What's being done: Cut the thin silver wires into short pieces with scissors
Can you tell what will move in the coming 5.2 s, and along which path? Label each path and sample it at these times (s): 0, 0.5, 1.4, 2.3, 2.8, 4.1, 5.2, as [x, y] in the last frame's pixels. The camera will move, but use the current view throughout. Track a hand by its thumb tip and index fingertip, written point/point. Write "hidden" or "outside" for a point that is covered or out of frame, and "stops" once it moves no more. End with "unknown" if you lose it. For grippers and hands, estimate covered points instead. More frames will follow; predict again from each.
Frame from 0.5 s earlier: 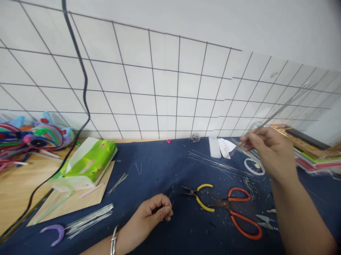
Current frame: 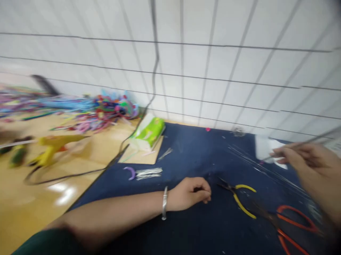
bundle of thin silver wires: [313, 141] [260, 146] [278, 130] [214, 127] [192, 127] [192, 127] [187, 128]
left hand: [210, 195]/[209, 198] [207, 194]/[207, 197] [210, 194]/[209, 198] [181, 174]/[183, 175] [178, 173]/[179, 175] [180, 175]/[181, 174] [181, 177]/[184, 175]

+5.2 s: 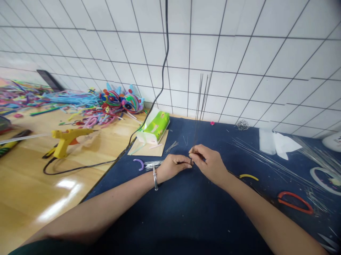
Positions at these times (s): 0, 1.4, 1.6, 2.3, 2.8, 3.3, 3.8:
bundle of thin silver wires: [199, 119] [201, 123] [201, 122] [198, 118] [205, 123] [205, 133] [207, 131]
left hand: [191, 166]/[193, 165] [192, 169]/[194, 169] [191, 170]/[194, 169] [192, 167]/[192, 171] [192, 169]/[189, 174] [191, 164]/[194, 168] [191, 167]/[194, 168]
right hand: [194, 154]/[190, 154] [193, 160]/[194, 163] [192, 162]/[193, 165] [199, 158]/[194, 156] [194, 164]/[192, 165] [195, 157]/[196, 158] [198, 156]/[198, 159]

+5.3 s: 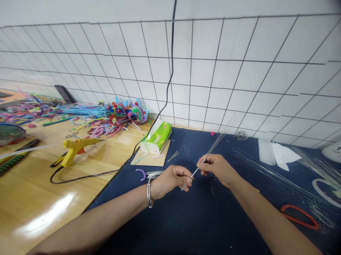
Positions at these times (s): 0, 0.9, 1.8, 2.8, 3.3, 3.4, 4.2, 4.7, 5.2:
bundle of thin silver wires: [207, 155] [218, 174] [219, 182] [213, 174] [219, 164] [219, 163] [225, 170] [219, 173] [222, 177]
orange-handled scissors: [289, 217] [289, 217] [289, 217] [296, 235] [277, 232] [273, 231] [232, 226] [230, 216] [230, 220]
left hand: [193, 180]/[193, 179] [198, 198]/[198, 197] [202, 206]/[202, 206] [200, 197]/[198, 196] [196, 189]/[194, 188] [195, 188]/[195, 188] [196, 200]/[197, 202] [199, 200]/[198, 200] [200, 206]/[199, 206]
right hand: [200, 165]/[199, 165] [228, 186]/[224, 182] [320, 226]/[307, 217] outside/[292, 221] unknown

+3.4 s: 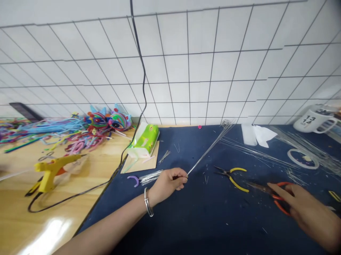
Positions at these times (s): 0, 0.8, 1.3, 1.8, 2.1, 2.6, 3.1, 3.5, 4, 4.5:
bundle of thin silver wires: [206, 152] [209, 155] [205, 161] [206, 163] [206, 164] [206, 166] [210, 178] [212, 185] [210, 188] [211, 190]
orange-handled scissors: [253, 198] [217, 201] [216, 195] [216, 197] [216, 197] [216, 200] [223, 205] [223, 206] stops
left hand: [188, 180]/[187, 180] [188, 190]/[189, 191] [191, 189]/[191, 190] [192, 195]/[192, 195] [193, 195]/[192, 195] [194, 197]/[192, 199] [200, 205]/[198, 205] [199, 203]/[197, 204] [199, 199]/[197, 201] [198, 202]/[196, 203]

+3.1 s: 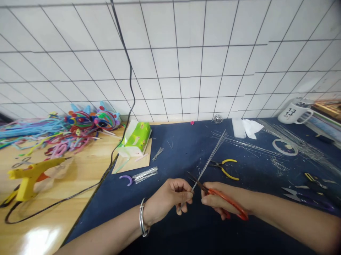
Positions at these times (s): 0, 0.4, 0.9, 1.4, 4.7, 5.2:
bundle of thin silver wires: [204, 170] [206, 177] [204, 180] [205, 181] [210, 167] [210, 167]
orange-handled scissors: [215, 193] [213, 191] [209, 189] [209, 190] hidden [257, 188]
left hand: [194, 194]/[193, 195] [193, 193]/[192, 194] [193, 190]/[191, 192] [193, 193]/[191, 194] [170, 164]/[170, 169] [205, 171]/[202, 174]
right hand: [205, 200]/[206, 202] [212, 206]/[204, 203] [203, 198]/[204, 200] [204, 201]/[202, 199] unknown

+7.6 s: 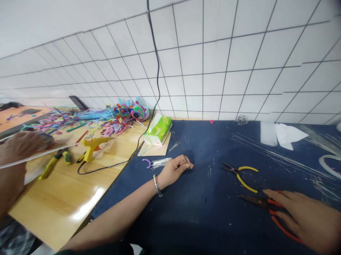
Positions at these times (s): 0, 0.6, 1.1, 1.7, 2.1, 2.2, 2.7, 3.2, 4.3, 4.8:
bundle of thin silver wires: [185, 145] [206, 155] [214, 169] [210, 170] [212, 173] [213, 173] [214, 178] [214, 180] [217, 188] [214, 189]
orange-handled scissors: [271, 206] [271, 206] [271, 206] [271, 206] [279, 219] [283, 226] [236, 198] [233, 195] [236, 206] [229, 197]
left hand: [189, 164]/[190, 168] [203, 183]/[206, 182] [209, 191]/[212, 192] [206, 186]/[209, 185] [208, 191]/[213, 186] [209, 192]/[213, 185] [207, 196]/[214, 185] [207, 198]/[215, 188] [207, 205]/[216, 197] [204, 198]/[213, 193]

